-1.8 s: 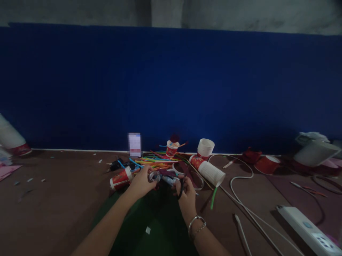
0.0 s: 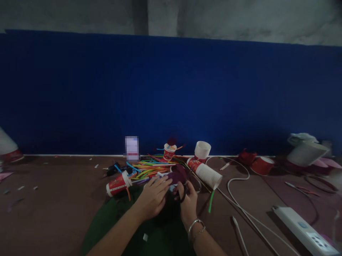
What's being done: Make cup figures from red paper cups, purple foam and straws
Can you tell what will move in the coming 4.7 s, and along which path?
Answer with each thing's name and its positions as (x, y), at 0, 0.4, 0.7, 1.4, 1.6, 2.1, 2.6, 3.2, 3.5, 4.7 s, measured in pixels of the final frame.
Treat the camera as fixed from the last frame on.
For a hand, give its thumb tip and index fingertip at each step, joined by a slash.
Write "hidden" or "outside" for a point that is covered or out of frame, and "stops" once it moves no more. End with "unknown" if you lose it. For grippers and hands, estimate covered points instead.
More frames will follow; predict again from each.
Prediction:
black-handled scissors: (184, 189) (184, 190) (177, 188) (173, 192) (173, 192) (173, 192) (172, 192) stops
purple foam piece: (174, 178) (171, 180) (162, 172) (166, 176) (166, 176) (166, 176) (163, 175) (162, 175) stops
left hand: (164, 198)/(174, 188) (163, 184)/(160, 179) (162, 179)/(160, 180) (164, 182)/(161, 186) (164, 182)/(161, 186) (165, 183)/(163, 186) (163, 179)/(163, 184) (163, 180)/(162, 185) (162, 179)/(161, 184) (160, 176)/(158, 182)
right hand: (177, 181)/(179, 185) (177, 183)/(178, 189) (170, 186)/(170, 186) (163, 191)/(167, 194) (164, 191)/(167, 193) (165, 189)/(167, 194) (162, 190)/(166, 194) stops

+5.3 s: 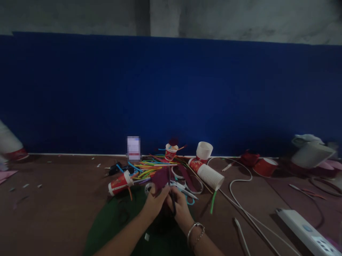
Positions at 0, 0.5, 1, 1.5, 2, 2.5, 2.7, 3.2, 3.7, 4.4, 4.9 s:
left hand: (168, 186)/(166, 185) (166, 184)/(167, 183) (165, 183)/(165, 181) (164, 184)/(164, 183) (164, 183)/(164, 182) (164, 183)/(165, 183) (164, 182)/(164, 183) (162, 180)/(156, 193) (162, 180)/(156, 192) (160, 179)/(158, 186) (159, 179)/(161, 179)
right hand: (163, 195)/(167, 199) (163, 194)/(167, 198) (162, 193)/(166, 198) (161, 195)/(165, 198) (161, 195)/(165, 199) (161, 195)/(165, 195) (161, 195)/(165, 197) (162, 193)/(166, 187) (162, 193)/(167, 180) (162, 193)/(165, 184) (162, 193)/(166, 184)

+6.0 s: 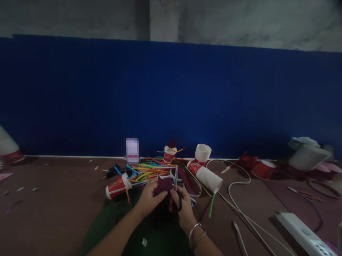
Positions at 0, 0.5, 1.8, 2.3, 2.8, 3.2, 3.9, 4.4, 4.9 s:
black-handled scissors: (177, 191) (168, 195) (168, 196) stops
purple foam piece: (165, 186) (159, 178) (159, 178) (159, 179) stops
left hand: (165, 192)/(167, 187) (161, 182)/(162, 181) (160, 181)/(162, 182) (160, 182)/(161, 184) (164, 184)/(164, 182) (163, 185)/(164, 182) (162, 183)/(162, 183) (161, 182)/(162, 181) (159, 180)/(161, 177)
right hand: (170, 188)/(171, 193) (159, 199)/(162, 199) stops

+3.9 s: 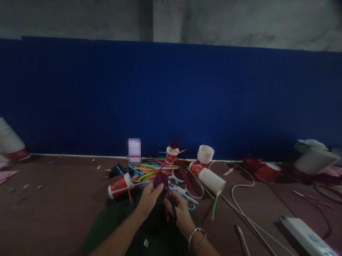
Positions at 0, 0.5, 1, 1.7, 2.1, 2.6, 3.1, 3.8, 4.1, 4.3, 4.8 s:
purple foam piece: (161, 180) (161, 180) (161, 182) (160, 183) (159, 183) (158, 184) (158, 184) stops
left hand: (164, 184)/(164, 184) (163, 183)/(164, 182) (161, 181)/(163, 177) (161, 181)/(162, 176) (160, 179)/(161, 175) (160, 180)/(162, 176) (161, 179)/(162, 177) (161, 181)/(162, 178) stops

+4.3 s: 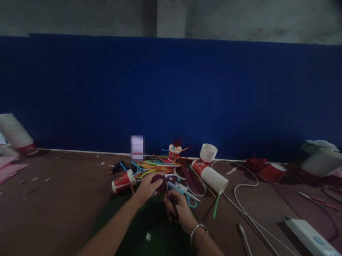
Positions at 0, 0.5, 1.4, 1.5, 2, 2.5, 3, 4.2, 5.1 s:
black-handled scissors: (169, 196) (169, 196) (174, 192) (177, 191) (170, 195) (170, 195) (170, 196) (169, 196) (181, 189)
purple foam piece: (159, 182) (158, 183) (163, 191) (164, 190) (162, 182) (162, 182) (161, 183) (160, 185) (170, 183)
left hand: (163, 180)/(165, 177) (162, 183)/(163, 178) (168, 194)/(170, 193) (169, 191)/(169, 189) (165, 182)/(166, 177) (166, 182)/(167, 178) (166, 184)/(167, 179) (165, 187)/(166, 181) (171, 187)/(170, 187)
right hand: (161, 198)/(165, 201) (161, 200)/(164, 202) (167, 192)/(169, 196) (168, 191)/(170, 195) (162, 198)/(165, 199) (163, 197)/(165, 199) (163, 197)/(166, 200) (163, 198)/(166, 202) (173, 187)/(174, 191)

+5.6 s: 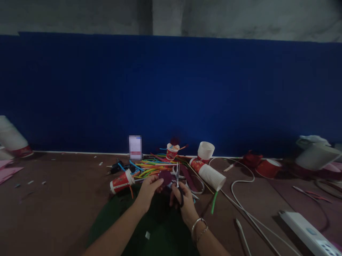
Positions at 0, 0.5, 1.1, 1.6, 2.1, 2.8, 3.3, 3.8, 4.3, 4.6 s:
black-handled scissors: (178, 188) (172, 190) stops
right hand: (171, 185)/(172, 190) (163, 192)/(166, 193) (163, 192)/(167, 194) stops

